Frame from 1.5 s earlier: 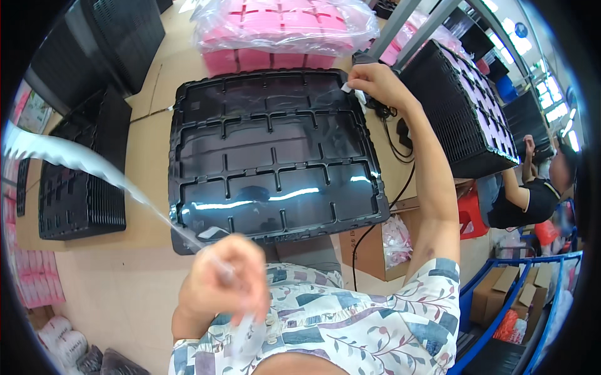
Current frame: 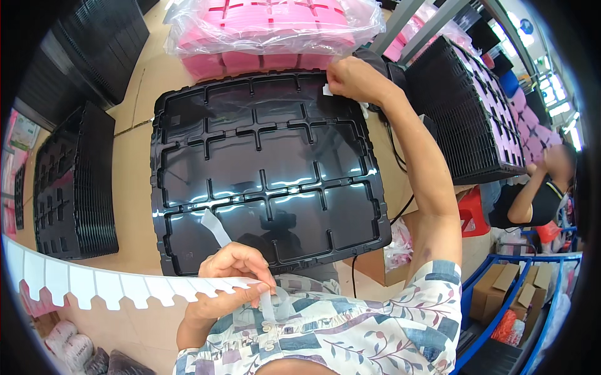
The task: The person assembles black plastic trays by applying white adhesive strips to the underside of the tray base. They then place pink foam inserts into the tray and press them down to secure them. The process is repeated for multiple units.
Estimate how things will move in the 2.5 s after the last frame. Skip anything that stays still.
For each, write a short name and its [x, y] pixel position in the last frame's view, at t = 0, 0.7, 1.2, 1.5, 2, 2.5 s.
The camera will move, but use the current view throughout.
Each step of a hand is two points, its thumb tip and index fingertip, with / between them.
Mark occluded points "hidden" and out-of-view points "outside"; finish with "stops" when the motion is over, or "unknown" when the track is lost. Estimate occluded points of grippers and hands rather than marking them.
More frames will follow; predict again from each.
long strip of white adhesive tabs: [127, 287] [131, 293] [133, 285] [131, 289] [114, 182] [128, 222]
small white adhesive tab: [327, 90] [324, 91] [322, 89] [342, 69] hidden hidden
left hand: [266, 285]/[259, 264] [269, 289]/[260, 267] [268, 286]/[259, 263] [265, 286]/[257, 264] [263, 237]/[249, 217] [254, 252]/[237, 235]
right hand: [333, 81]/[335, 78] [327, 87]/[335, 84] [323, 85]/[333, 83] [345, 66]/[340, 72] [355, 131]/[344, 151] [382, 103]/[370, 109]

